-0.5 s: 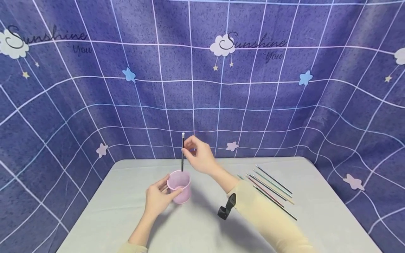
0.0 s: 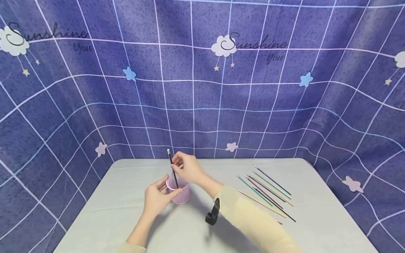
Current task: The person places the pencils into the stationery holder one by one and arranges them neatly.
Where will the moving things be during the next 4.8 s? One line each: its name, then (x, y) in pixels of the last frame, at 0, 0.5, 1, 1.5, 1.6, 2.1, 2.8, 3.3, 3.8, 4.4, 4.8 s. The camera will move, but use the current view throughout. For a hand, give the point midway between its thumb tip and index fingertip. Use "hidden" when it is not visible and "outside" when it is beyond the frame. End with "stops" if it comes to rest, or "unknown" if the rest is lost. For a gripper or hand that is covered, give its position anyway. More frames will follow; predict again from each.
red pencil: (261, 209) (261, 209) (261, 209) (261, 209) (261, 209) (261, 209) (245, 204) (242, 197) (226, 165) (192, 154) (181, 170)
right hand: (168, 164) (165, 169) (167, 169) (182, 157) (188, 154) (222, 164) (239, 206) (239, 198) (218, 161) (188, 148) (175, 160)

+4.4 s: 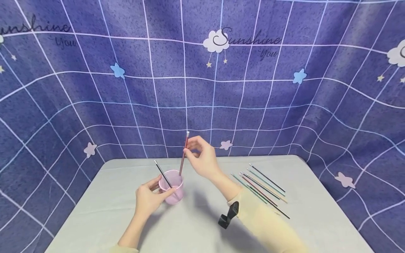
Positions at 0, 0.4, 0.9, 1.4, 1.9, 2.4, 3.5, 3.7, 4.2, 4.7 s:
red pencil: (184, 155) (173, 170) (170, 176) (168, 176) stops
right hand: (181, 147) (167, 160) (163, 169) (161, 170) (166, 167) (197, 152) (239, 176) (240, 181) (241, 194) (243, 197)

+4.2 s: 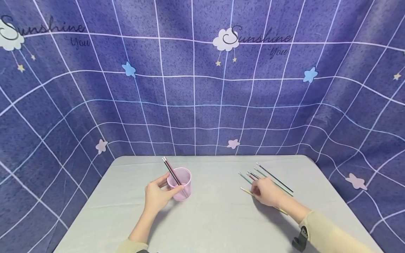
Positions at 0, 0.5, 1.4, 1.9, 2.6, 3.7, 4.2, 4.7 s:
yellow pencil: (256, 196) (256, 197) (212, 150) (184, 150) (181, 164) (176, 172) stops
right hand: (249, 193) (250, 196) (209, 147) (182, 145) (175, 156) (171, 168) (172, 165) (182, 155)

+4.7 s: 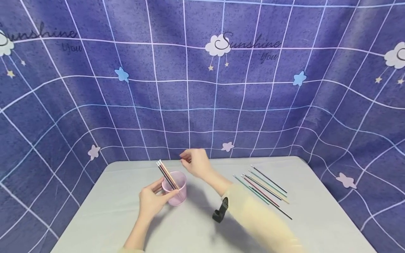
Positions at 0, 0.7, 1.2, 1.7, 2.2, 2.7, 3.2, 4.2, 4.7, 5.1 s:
green pencil: (251, 190) (251, 190) (251, 190) (251, 190) (247, 186) (248, 186) (248, 187) (228, 154) (210, 150) (195, 151)
right hand: (176, 158) (211, 157) (231, 165) (241, 179) (243, 187) (245, 188) (246, 188) (225, 154) (206, 151) (191, 153)

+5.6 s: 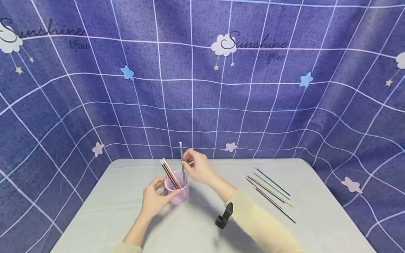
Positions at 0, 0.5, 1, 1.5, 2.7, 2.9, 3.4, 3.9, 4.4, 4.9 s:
green pencil: (182, 162) (178, 169) (176, 172) stops
black pencil: (274, 204) (274, 204) (274, 204) (274, 204) (274, 204) (274, 204) (274, 204) (274, 204) (274, 204) (260, 193)
right hand: (179, 161) (175, 170) (173, 172) (172, 174) (191, 159) (203, 157) (226, 161) (246, 172) (254, 183) (256, 190)

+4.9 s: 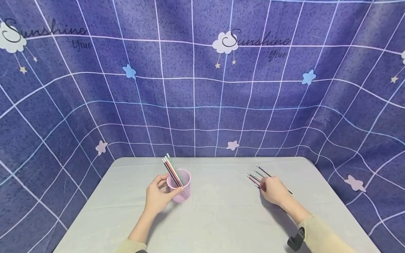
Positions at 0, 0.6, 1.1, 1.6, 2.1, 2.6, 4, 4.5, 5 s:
black pencil: (260, 188) (262, 191) (252, 175) (214, 151) (189, 149) (185, 166) (178, 173) stops
right hand: (258, 189) (256, 189) (238, 162) (209, 140) (186, 138) (178, 153) (185, 155) (213, 146) (236, 144)

